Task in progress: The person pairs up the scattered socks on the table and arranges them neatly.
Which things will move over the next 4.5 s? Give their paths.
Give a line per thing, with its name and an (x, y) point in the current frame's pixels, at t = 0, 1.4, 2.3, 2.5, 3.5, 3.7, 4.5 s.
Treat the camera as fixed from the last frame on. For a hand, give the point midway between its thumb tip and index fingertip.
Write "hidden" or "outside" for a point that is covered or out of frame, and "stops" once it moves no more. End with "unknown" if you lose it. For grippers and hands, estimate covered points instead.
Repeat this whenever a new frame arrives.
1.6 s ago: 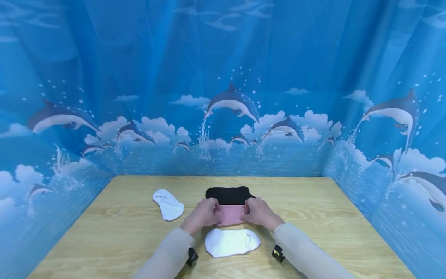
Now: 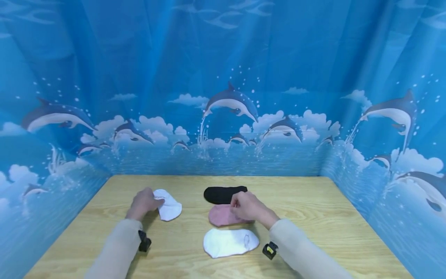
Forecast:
white ankle sock: (168, 205) (172, 220) (172, 221) (172, 221) (176, 216) (179, 213) (203, 212)
left hand: (156, 203) (161, 215) (153, 227) (154, 227) (159, 217) (162, 214) (185, 212)
right hand: (231, 211) (199, 205) (188, 205) (191, 208) (194, 205) (197, 202) (224, 201)

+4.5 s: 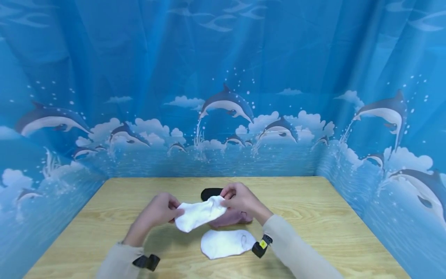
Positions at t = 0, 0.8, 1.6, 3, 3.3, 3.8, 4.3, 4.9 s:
white ankle sock: (200, 213) (222, 230) (228, 237) (229, 241) stops
left hand: (182, 214) (201, 226) (207, 232) (208, 234) (207, 233) (215, 246) stops
right hand: (220, 202) (244, 218) (248, 228) (251, 235) (251, 231) (248, 236) (248, 241) (249, 241)

